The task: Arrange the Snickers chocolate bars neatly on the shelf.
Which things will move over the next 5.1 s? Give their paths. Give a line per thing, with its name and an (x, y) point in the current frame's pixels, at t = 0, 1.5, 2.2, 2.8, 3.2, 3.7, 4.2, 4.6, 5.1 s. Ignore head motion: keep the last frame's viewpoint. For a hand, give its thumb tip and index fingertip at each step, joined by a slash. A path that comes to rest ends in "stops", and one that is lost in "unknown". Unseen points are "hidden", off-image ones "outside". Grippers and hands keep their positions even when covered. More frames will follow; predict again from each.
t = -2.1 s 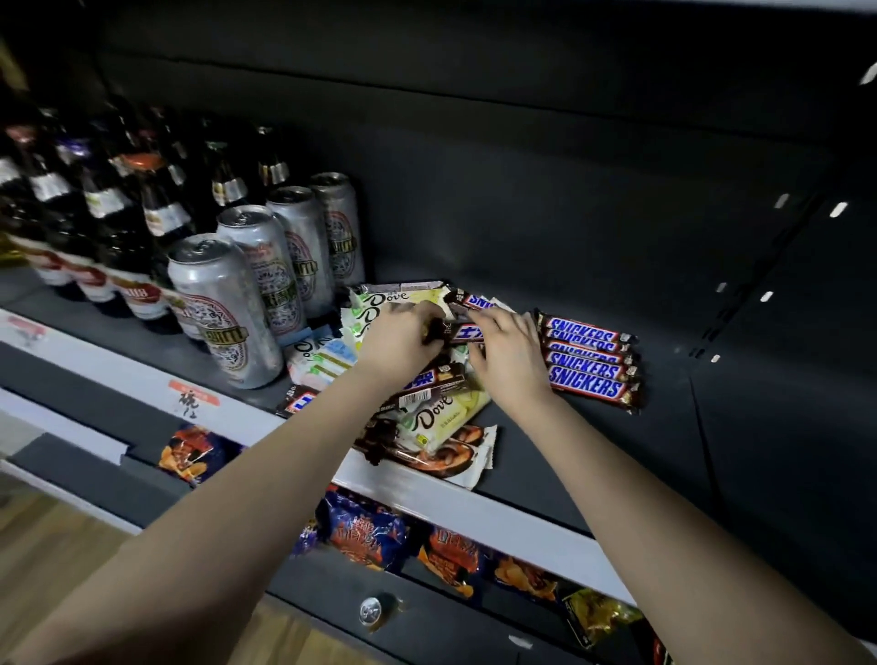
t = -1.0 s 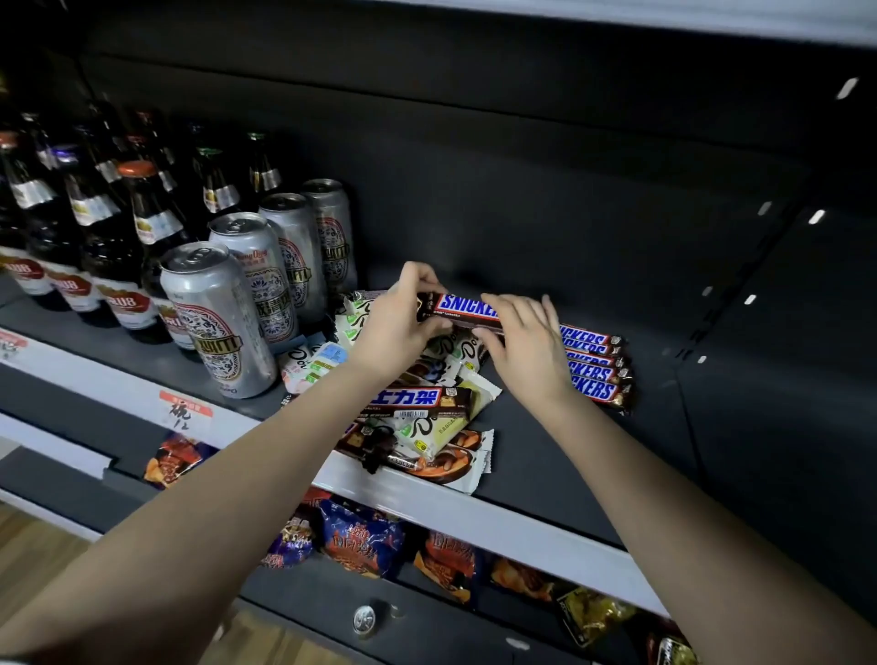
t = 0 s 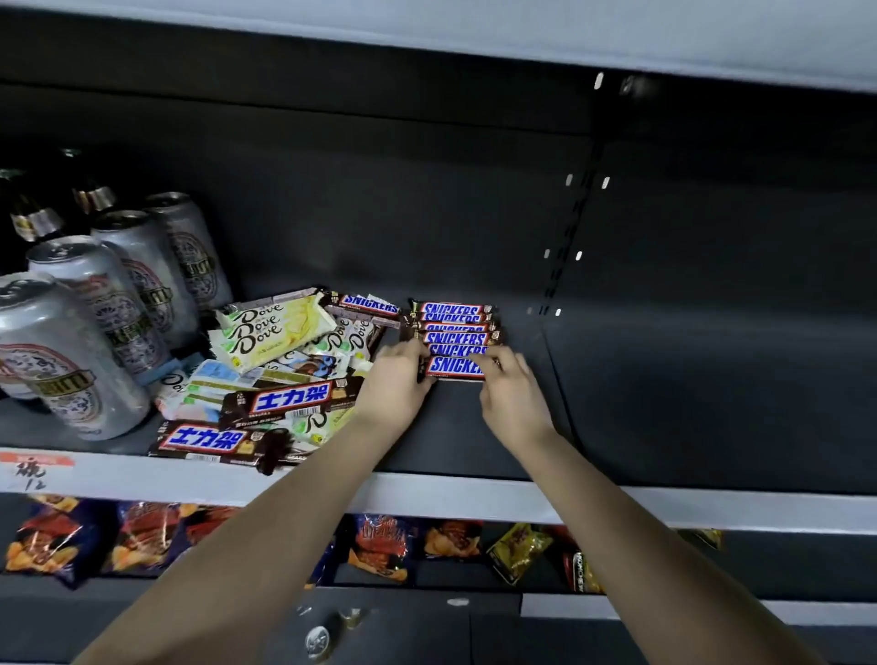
Snickers bar: (290, 399) (290, 399) (309, 384) (303, 391) (393, 362) (462, 368) (454, 376) stops
left hand: (431, 372)/(424, 350) (420, 356)/(410, 325) (297, 388)/(296, 365) (286, 407)/(278, 367) (388, 378)/(374, 349) (448, 381)/(443, 350) (433, 386)/(429, 357) (430, 387)/(425, 358) (425, 379)/(426, 354)
right hand: (491, 386)/(474, 353) (476, 371)/(480, 346) (324, 393)/(330, 363) (328, 397)/(323, 356) (425, 368)/(419, 341) (482, 392)/(484, 360) (480, 397)/(472, 365) (475, 391)/(472, 367) (473, 381)/(471, 361)

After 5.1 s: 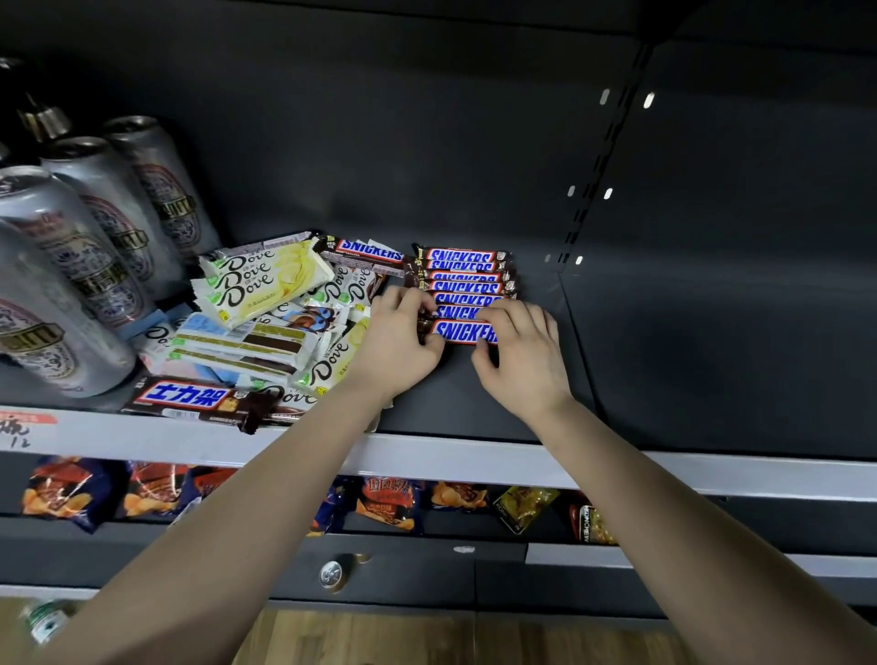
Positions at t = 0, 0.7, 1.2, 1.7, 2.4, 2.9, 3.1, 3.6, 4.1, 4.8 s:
Snickers bar: (370, 251) (370, 251) (370, 251) (369, 252) (341, 215) (373, 227) (416, 246) (470, 313) (474, 346) (473, 348)
left hand: (431, 334)/(432, 307) (309, 301)/(317, 283) (277, 276)/(280, 259) (334, 256)/(336, 228) (308, 221)/(309, 191) (343, 238)/(342, 209) (384, 261)/(385, 231) (439, 326)/(440, 294) (445, 354)/(443, 326) (444, 360)/(434, 327)
right hand: (484, 337)/(483, 315) (353, 278)/(353, 263) (358, 231)/(355, 204) (365, 254)/(367, 223) (352, 234)/(352, 203) (405, 244)/(401, 212) (449, 264)/(445, 233) (498, 334)/(494, 300) (494, 363)/(499, 330) (489, 367)/(495, 337)

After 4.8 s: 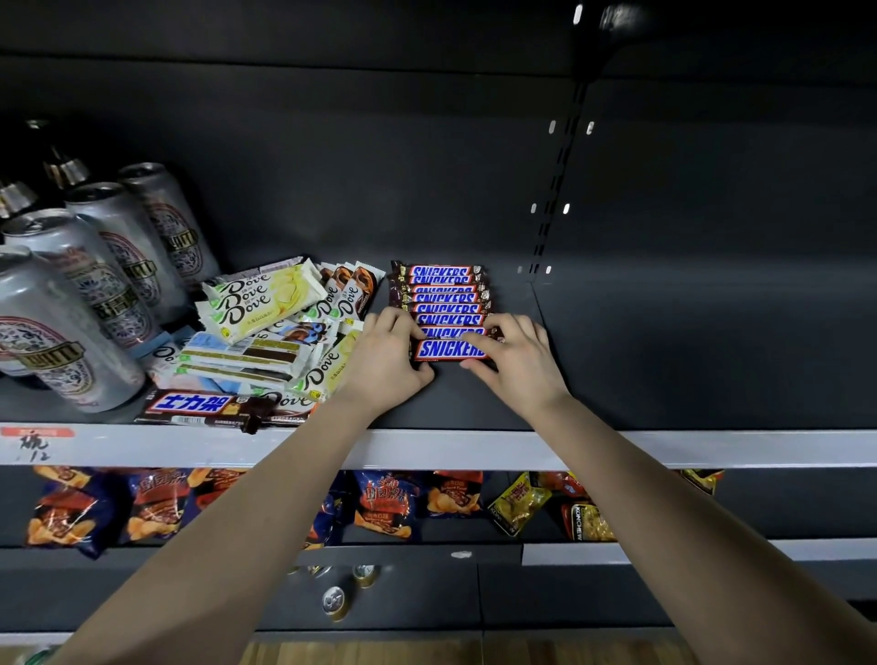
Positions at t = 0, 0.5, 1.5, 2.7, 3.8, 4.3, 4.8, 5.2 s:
Snickers bar: (193, 404) (193, 404) (206, 365) (297, 314) (412, 315) (417, 320) (438, 350) (443, 365)
left hand: (427, 362)/(417, 334) (425, 360)/(416, 329) (199, 373)/(209, 362) (295, 331)/(284, 297) (382, 315)/(373, 292) (384, 332)/(383, 303) (400, 364)/(406, 333) (411, 371)/(412, 345)
right hand: (469, 368)/(473, 340) (463, 362)/(464, 334) (227, 367)/(234, 346) (337, 329)/(318, 286) (443, 325)/(446, 296) (458, 342)/(454, 309) (473, 370)/(466, 337) (460, 378)/(465, 350)

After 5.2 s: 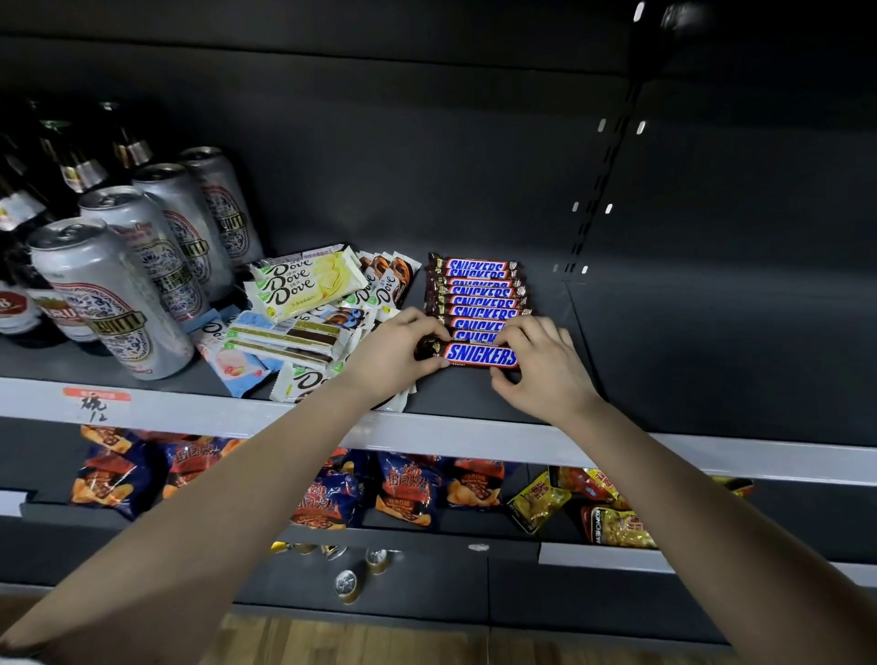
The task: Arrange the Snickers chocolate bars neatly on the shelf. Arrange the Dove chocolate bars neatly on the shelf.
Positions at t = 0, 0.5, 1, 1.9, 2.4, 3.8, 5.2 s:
Yellow Dove chocolate bar: (307, 288) (307, 288) (307, 288) (297, 288) (305, 289) (616, 331) (556, 275)
left hand: (446, 361)/(448, 335) (440, 334)/(436, 305) (294, 331)/(304, 320) (271, 312)/(261, 285) (287, 315)/(273, 280) (590, 337)/(595, 307) (489, 284)/(490, 267)
right hand: (494, 370)/(499, 343) (471, 348)/(478, 329) (346, 322)/(352, 306) (306, 299)/(293, 269) (317, 302)/(308, 269) (636, 348)/(642, 314) (573, 289)/(568, 268)

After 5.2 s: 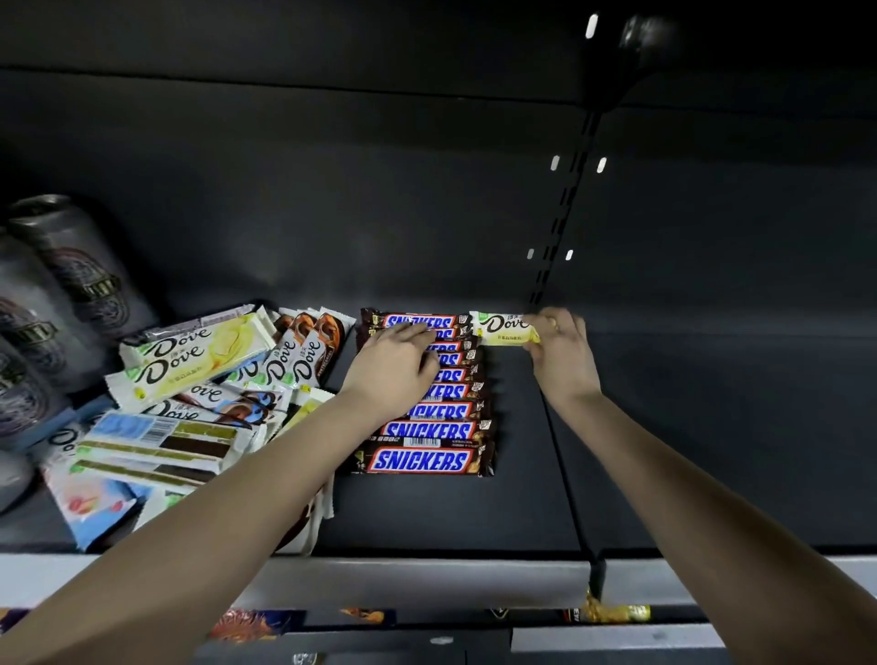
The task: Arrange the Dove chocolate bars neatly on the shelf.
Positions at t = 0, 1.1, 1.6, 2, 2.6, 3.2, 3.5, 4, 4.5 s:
Snickers bar: (196, 324) (196, 324) (196, 324) (196, 324) (196, 323) (193, 321) (176, 322) (184, 388) (195, 400)
left hand: (433, 349)/(435, 324) (303, 364)/(303, 330) (133, 391)/(130, 356) (146, 360)/(137, 329) (162, 344)/(150, 317) (151, 347)/(148, 320) (122, 350)/(123, 317) (124, 422)/(116, 384) (135, 435)/(123, 398)
right hand: (534, 344)/(527, 318) (365, 324)/(366, 294) (208, 333)/(205, 302) (214, 334)/(209, 308) (227, 329)/(232, 309) (231, 341)/(230, 322) (225, 343)/(216, 320) (238, 402)/(225, 391) (238, 401)/(218, 361)

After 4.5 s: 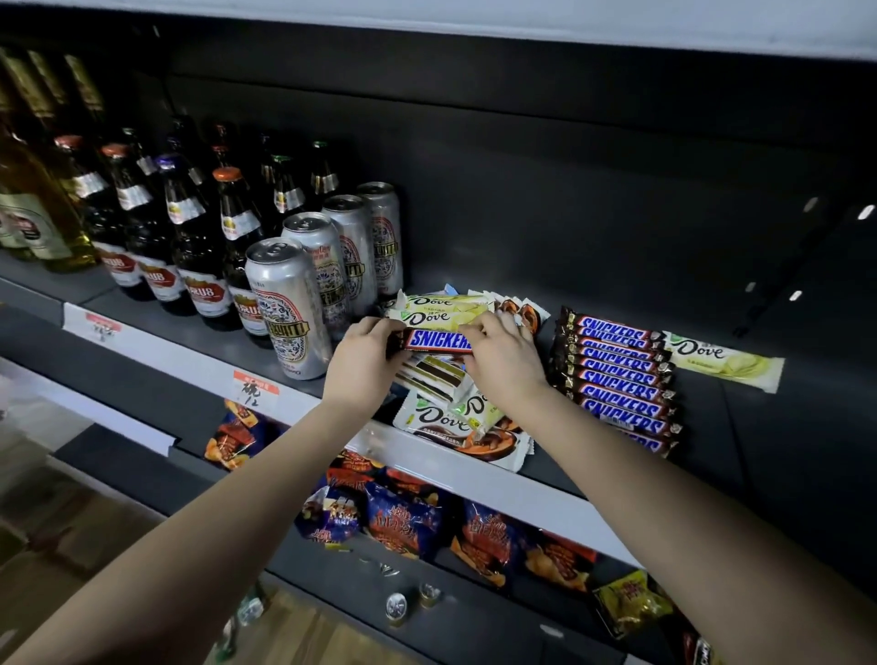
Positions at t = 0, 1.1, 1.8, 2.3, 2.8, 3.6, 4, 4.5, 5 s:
Snickers bar: (440, 340) (611, 409) (607, 447) (593, 451) stops
Yellow Dove chocolate bar: (445, 317) (445, 317) (445, 317) (445, 317) (445, 317) (442, 324) (511, 304) (686, 338) (733, 388)
left hand: (404, 351)/(400, 324) (571, 416)/(569, 384) (564, 455)/(564, 420) (563, 418)/(561, 364) (451, 345)/(458, 320) (411, 338)/(413, 302) (479, 322)/(476, 284) (646, 343)/(659, 307) (689, 373)/(685, 338)
right hand: (468, 349)/(459, 316) (647, 443)/(651, 408) (626, 473)/(649, 440) (576, 413)/(589, 388) (504, 346)/(505, 322) (488, 346)/(467, 311) (558, 325)/(540, 276) (735, 365)/(732, 322) (787, 419)/(772, 388)

